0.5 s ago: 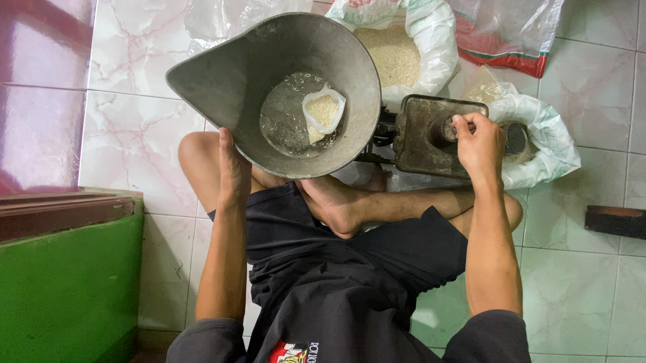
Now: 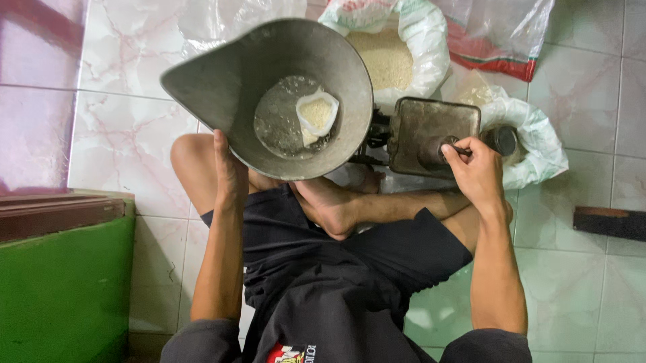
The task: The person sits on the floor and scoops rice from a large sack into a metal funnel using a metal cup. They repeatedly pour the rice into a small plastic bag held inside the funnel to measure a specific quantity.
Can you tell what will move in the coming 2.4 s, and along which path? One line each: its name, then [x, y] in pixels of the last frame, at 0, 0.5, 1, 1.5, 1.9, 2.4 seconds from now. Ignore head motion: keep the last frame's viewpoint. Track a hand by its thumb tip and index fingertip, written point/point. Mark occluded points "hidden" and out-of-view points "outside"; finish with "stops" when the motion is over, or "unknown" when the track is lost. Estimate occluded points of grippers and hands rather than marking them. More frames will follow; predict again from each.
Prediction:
dark metal scale weight: [441, 151] [415, 199] [412, 186] [408, 181] stops
left hand: [215, 127]/[232, 111] [215, 125]/[232, 110] [212, 125]/[236, 108] [214, 125]/[232, 109] [217, 127]/[229, 110] [221, 141]/[187, 135]
right hand: [445, 147]/[451, 152] [425, 203]/[431, 207] [416, 193]/[423, 195] [414, 181]/[421, 183] [409, 183]/[415, 185] [417, 190]/[417, 181]

